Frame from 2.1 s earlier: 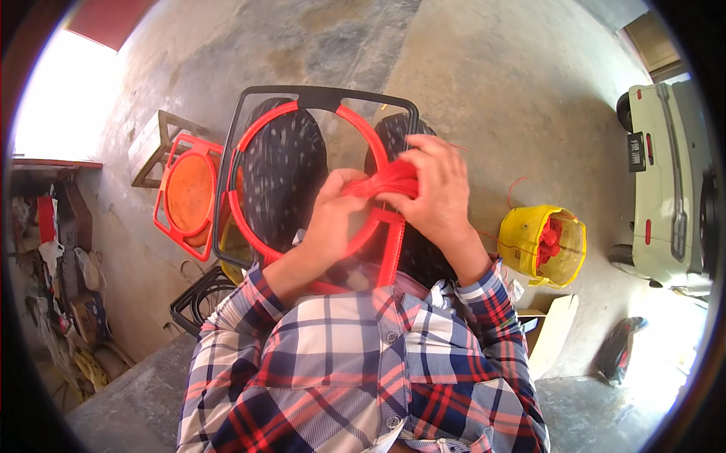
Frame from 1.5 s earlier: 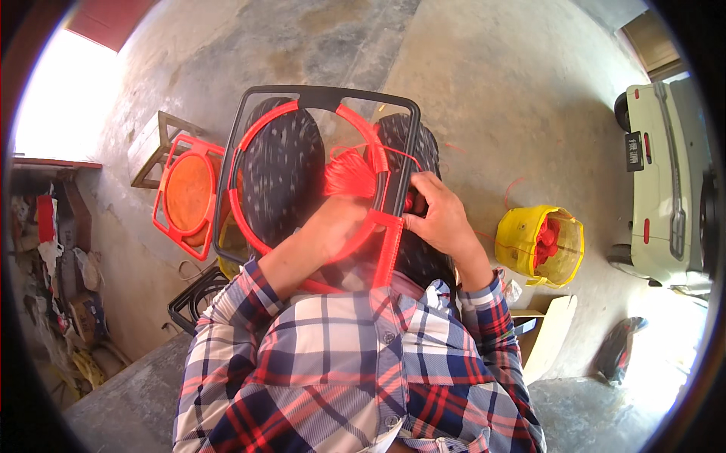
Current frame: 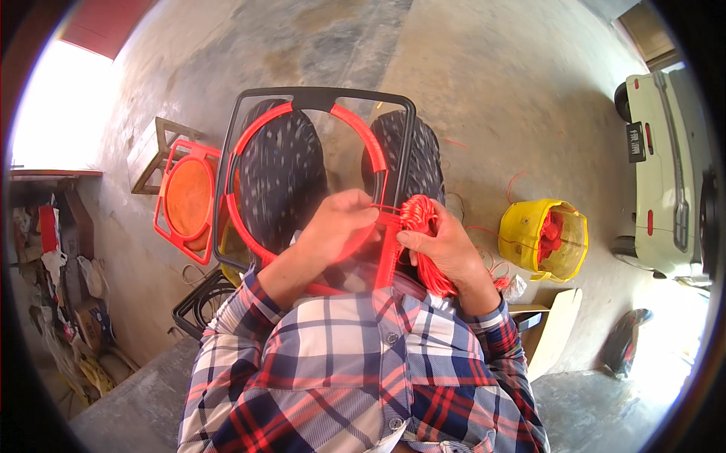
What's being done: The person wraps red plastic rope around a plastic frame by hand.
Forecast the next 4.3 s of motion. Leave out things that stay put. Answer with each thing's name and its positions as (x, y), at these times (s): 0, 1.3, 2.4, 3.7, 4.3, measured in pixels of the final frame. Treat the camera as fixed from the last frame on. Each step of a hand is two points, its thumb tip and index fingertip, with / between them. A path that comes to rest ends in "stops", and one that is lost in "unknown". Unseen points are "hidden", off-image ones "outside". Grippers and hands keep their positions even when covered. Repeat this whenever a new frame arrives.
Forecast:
bundle of red plastic rope: (424, 236) (422, 245) (536, 205) (419, 219) (420, 216)
left hand: (377, 210)/(378, 211) (369, 191)/(385, 194) (362, 173)/(382, 165) (365, 216)/(366, 220) (366, 223)/(384, 219)
right hand: (404, 233)/(406, 210) (403, 217)/(411, 170) (560, 179)/(553, 175) (394, 215)/(394, 208) (397, 215)/(397, 203)

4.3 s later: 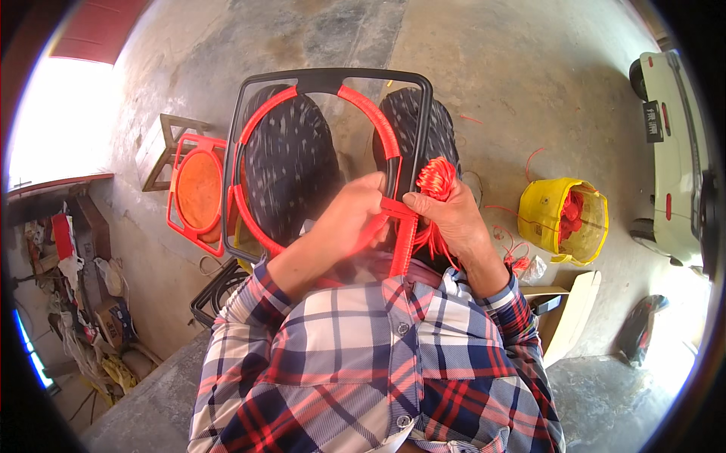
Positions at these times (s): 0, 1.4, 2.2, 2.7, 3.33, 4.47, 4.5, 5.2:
bundle of red plastic rope: (434, 198) (463, 203) (394, 139) (463, 179) (476, 206) (530, 172) (530, 177) (375, 176)
left hand: (377, 207)/(396, 202) (373, 192)/(385, 194) (362, 188)/(369, 164) (378, 185)/(391, 169) (387, 192)/(395, 173) (375, 170)/(399, 170) (370, 165)/(400, 165) (367, 176)/(366, 161)
right hand: (409, 198)/(410, 185) (456, 175)/(451, 171) (427, 167)/(441, 149) (505, 182)/(495, 172) (496, 184)/(489, 164) (537, 167)/(532, 155) (551, 167)/(544, 152) (388, 187)/(387, 143)

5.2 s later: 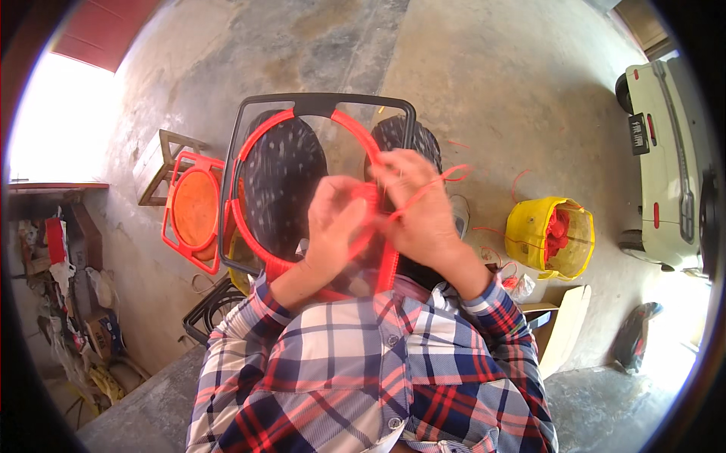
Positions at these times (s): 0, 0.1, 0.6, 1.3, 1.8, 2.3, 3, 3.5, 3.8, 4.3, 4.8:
bundle of red plastic rope: (368, 200) (369, 206) (529, 230) (453, 227) (467, 181) (392, 171) (353, 173) (351, 176) (349, 177) (371, 181) (457, 208)
left hand: (361, 200)/(359, 187) (354, 198)/(357, 186) (356, 186)/(370, 179) (367, 212)/(385, 212) (368, 212)/(388, 208) (360, 199)/(367, 180) (364, 187)/(375, 185) (358, 189)/(369, 189) (358, 191)/(371, 189) (373, 199)/(389, 192) (374, 207)/(389, 198)
right hand: (379, 211)/(379, 169) (372, 210)/(368, 176) (557, 202)/(542, 199) (436, 223)/(439, 229) (467, 175)/(472, 162) (395, 181)/(404, 152) (411, 207)/(414, 195) (461, 181)/(454, 180) (437, 187)/(430, 182) (414, 221)/(413, 195) (508, 220)/(490, 200)

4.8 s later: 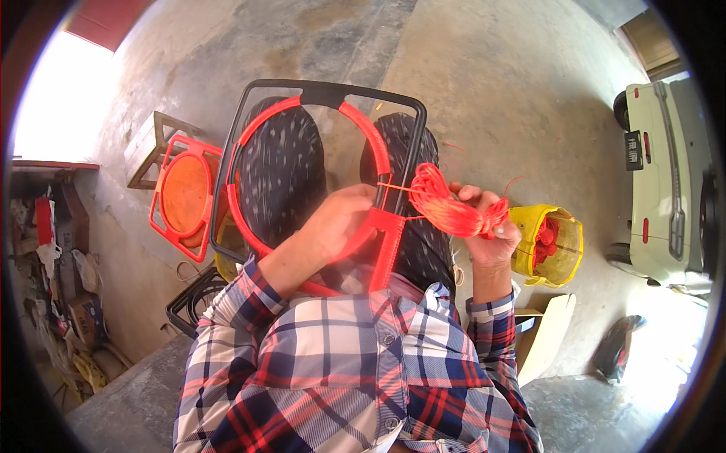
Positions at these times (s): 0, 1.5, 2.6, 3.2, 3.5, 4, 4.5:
bundle of red plastic rope: (454, 210) (451, 240) (426, 241) (376, 200) (439, 230) (473, 216) (482, 238)
left hand: (370, 202)/(386, 195) (376, 210)/(371, 207) (371, 186)/(395, 191) (361, 195)/(368, 186) (348, 174)/(362, 177) (366, 178)/(389, 177) (367, 197)/(384, 197)
right hand: (504, 225)/(487, 204) (440, 234)/(448, 212) (409, 215)/(417, 163) (376, 207)/(367, 176) (451, 223)/(455, 216) (463, 203)/(463, 204) (479, 225)/(480, 234)

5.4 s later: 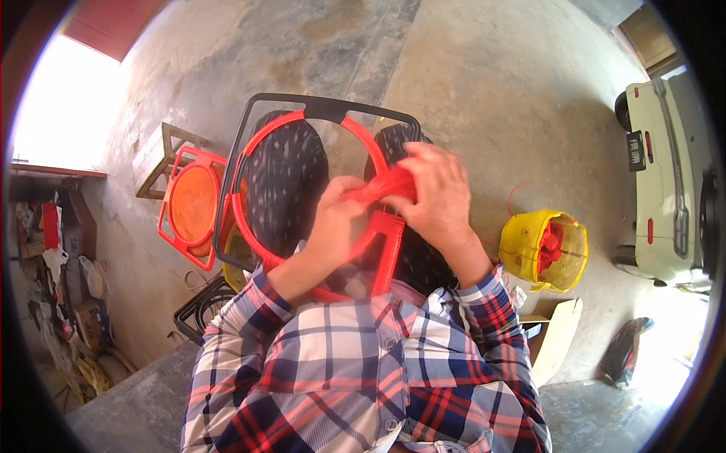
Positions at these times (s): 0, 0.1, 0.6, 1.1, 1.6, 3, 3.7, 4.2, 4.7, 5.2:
bundle of red plastic rope: (388, 186) (382, 165) (459, 216) (443, 228) (538, 221) (427, 219) (446, 234) (492, 257) (474, 208) (356, 167)
left hand: (360, 207)/(367, 185) (357, 208)/(364, 186) (370, 209)/(386, 197) (378, 210)/(393, 202) (370, 196)/(383, 203) (357, 188)/(368, 188) (374, 203)/(399, 189) (369, 208)/(388, 205) (369, 200)/(388, 197) (368, 214)/(377, 194)
right hand: (393, 196)/(407, 167) (417, 195)/(433, 177) (489, 236)/(487, 217) (426, 221)/(424, 207) (536, 203)/(532, 198) (439, 218)/(440, 212) (428, 238)/(427, 228) (488, 239)/(488, 244) (470, 200)/(475, 189) (408, 207)/(422, 191)

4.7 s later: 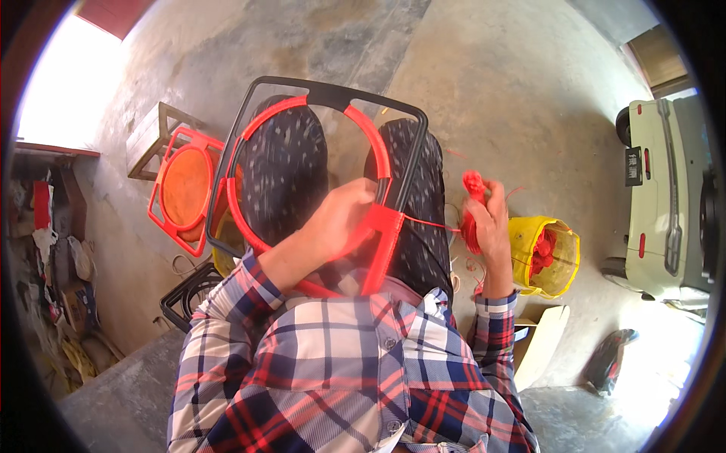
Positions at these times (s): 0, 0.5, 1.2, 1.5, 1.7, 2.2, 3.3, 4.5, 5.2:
bundle of red plastic rope: (472, 208) (357, 158) (462, 215) (558, 249) (446, 221) (430, 254) (459, 198) (426, 219) (526, 221)
left hand: (368, 192)/(387, 191) (365, 206)/(376, 187) (378, 201)/(390, 191) (374, 195)/(388, 179) (375, 200)/(391, 194) (397, 227)/(374, 180) (360, 195)/(365, 191) (371, 203)/(373, 212) (372, 193)/(376, 203)
right hand: (469, 200)/(474, 189) (406, 203)/(422, 187) (501, 237)/(490, 219) (585, 240)/(573, 220) (436, 219)/(433, 207) (433, 277)/(402, 243) (488, 189)/(486, 167) (411, 209)/(411, 201) (522, 192)/(517, 191)

